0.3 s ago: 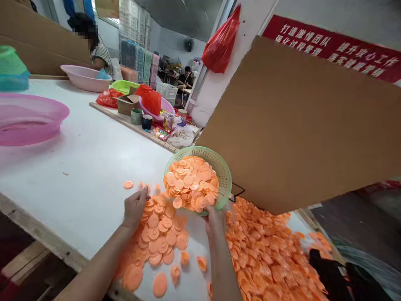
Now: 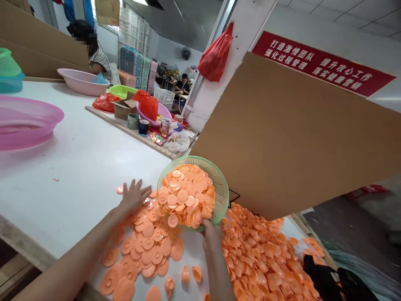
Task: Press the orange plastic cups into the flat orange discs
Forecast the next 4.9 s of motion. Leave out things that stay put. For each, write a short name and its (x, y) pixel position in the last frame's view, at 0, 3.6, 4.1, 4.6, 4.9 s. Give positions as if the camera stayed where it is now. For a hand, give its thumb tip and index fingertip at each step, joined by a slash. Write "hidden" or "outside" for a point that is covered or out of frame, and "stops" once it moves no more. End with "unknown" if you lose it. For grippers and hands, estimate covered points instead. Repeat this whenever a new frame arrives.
pile of flat orange discs: hidden (154, 253) (140, 243) (126, 243) (129, 246)

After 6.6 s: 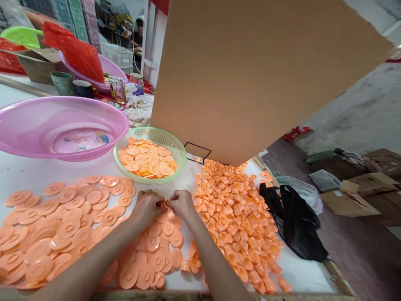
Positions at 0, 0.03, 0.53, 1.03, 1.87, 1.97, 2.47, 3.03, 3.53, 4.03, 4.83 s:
small orange plastic cup: (167, 203) (168, 203) (165, 205) (170, 202) (58, 144) stops
flat orange disc: (161, 205) (162, 205) (166, 204) (171, 204) (55, 142) stops
small orange plastic cup: hidden hidden hidden hidden hidden (201, 207) (189, 203) (184, 198) (146, 178) (98, 135) (98, 135)
flat orange disc: hidden hidden hidden hidden hidden hidden (183, 203) (182, 199) (147, 176) (98, 134) (98, 134)
left hand: (162, 206)/(161, 210) (162, 206)/(161, 210) (164, 199)/(166, 202) (165, 200)/(168, 204) unknown
right hand: (168, 202)/(168, 203) (168, 202)/(168, 203) (169, 203)/(168, 203) (179, 205)/(174, 203) (204, 208)/(200, 204) (199, 207)/(195, 204) (186, 201)/(186, 203) (183, 202)/(181, 204) (205, 204)/(206, 205) (191, 212)/(189, 219) (171, 201)/(165, 199)

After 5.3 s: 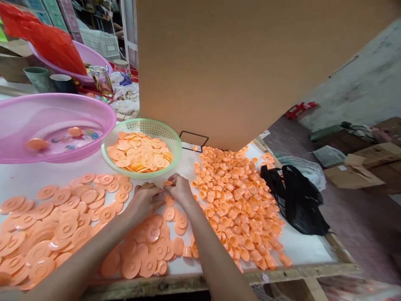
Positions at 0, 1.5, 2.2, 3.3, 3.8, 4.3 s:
small orange plastic cup: (168, 183) (171, 198) (70, 139) stops
flat orange disc: hidden (168, 199) (68, 136) stops
small orange plastic cup: hidden hidden hidden (167, 188) (141, 198) (55, 120)
flat orange disc: hidden hidden hidden (165, 189) (145, 198) (54, 118)
right hand: (167, 187)/(168, 182) (170, 197)/(169, 196) (183, 190)/(182, 198) (172, 193)/(169, 192) (188, 178)/(189, 179) (194, 207)/(194, 206)

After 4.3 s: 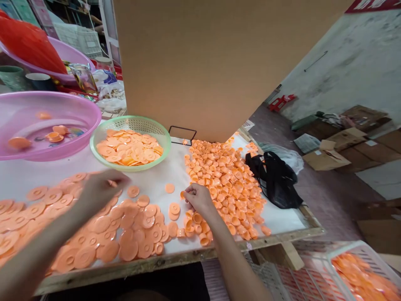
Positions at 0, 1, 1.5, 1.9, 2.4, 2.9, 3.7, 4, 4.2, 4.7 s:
small orange plastic cup: (184, 195) (171, 192) (155, 193) hidden hidden hidden hidden hidden hidden hidden
flat orange disc: hidden (169, 193) (157, 192) hidden hidden hidden hidden hidden hidden hidden
small orange plastic cup: hidden hidden hidden (191, 186) (160, 187) (156, 186) (63, 164) (71, 141) (76, 124) hidden
flat orange disc: hidden hidden hidden hidden (155, 191) (155, 188) (66, 161) (72, 139) (77, 122) hidden
small orange plastic cup: hidden hidden hidden hidden hidden hidden hidden (171, 219) (165, 208) (178, 207)
left hand: (127, 182)/(127, 182) (166, 193)/(167, 195) (149, 191)/(151, 195) unknown
right hand: (185, 194)/(185, 194) (174, 195)/(173, 193) (185, 185)/(184, 183) (193, 184)/(188, 185) (162, 185)/(161, 187) (162, 187)/(159, 188) (194, 199)/(190, 198) (175, 217)/(167, 213) (168, 213)/(162, 209) (179, 205)/(177, 203)

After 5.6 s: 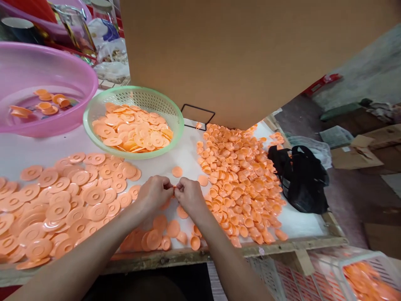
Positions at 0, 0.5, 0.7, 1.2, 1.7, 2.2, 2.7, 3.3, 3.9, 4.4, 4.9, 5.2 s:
flat orange disc: (172, 191) (104, 176) hidden hidden hidden hidden hidden hidden hidden hidden hidden hidden
small orange plastic cup: hidden hidden hidden hidden hidden (190, 208) (178, 204) (171, 204) (173, 200) (114, 159) (19, 95) hidden
flat orange disc: hidden hidden (175, 202) (175, 201) (172, 206) (170, 208) (169, 208) (166, 207) (171, 201) (111, 158) (18, 93) hidden
small orange plastic cup: hidden hidden hidden hidden hidden hidden hidden hidden hidden (181, 238) (170, 219) (182, 212)
left hand: (171, 189)/(171, 195) (127, 181)/(128, 183) unknown
right hand: (178, 190)/(176, 192) (184, 212)/(181, 211) (188, 200)/(184, 198) (207, 203)/(204, 205) (195, 196)/(192, 192) (202, 201)/(201, 198) (182, 202)/(180, 201) (174, 202)/(178, 202) (175, 202)/(176, 204) (186, 241)/(179, 235) (173, 217)/(171, 220) (183, 211)/(184, 213)

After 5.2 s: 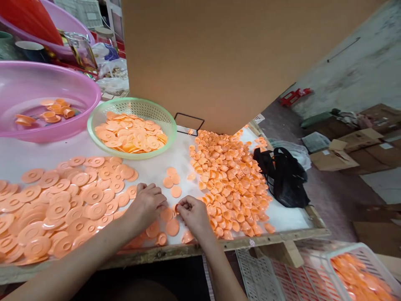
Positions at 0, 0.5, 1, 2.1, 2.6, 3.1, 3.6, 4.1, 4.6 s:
small orange plastic cup: hidden hidden hidden (169, 229) (184, 206) (175, 208) (165, 196) (164, 199) (167, 200)
flat orange disc: hidden hidden hidden (152, 231) (152, 231) (172, 209) (163, 197) stops
left hand: (164, 205)/(162, 209) (165, 213)/(163, 213) (164, 210)/(166, 213) (83, 174)/(84, 170) (158, 218)/(162, 216) (168, 208)/(168, 212) (161, 196)/(165, 198) (159, 198)/(160, 201) (159, 201)/(158, 208)
right hand: (179, 207)/(179, 209) (174, 208)/(175, 211) (173, 209)/(173, 213) (170, 224)/(163, 221) (186, 205)/(181, 202) (178, 206)/(177, 209) (169, 197)/(165, 199) (168, 201)/(169, 199) (172, 198)/(171, 201)

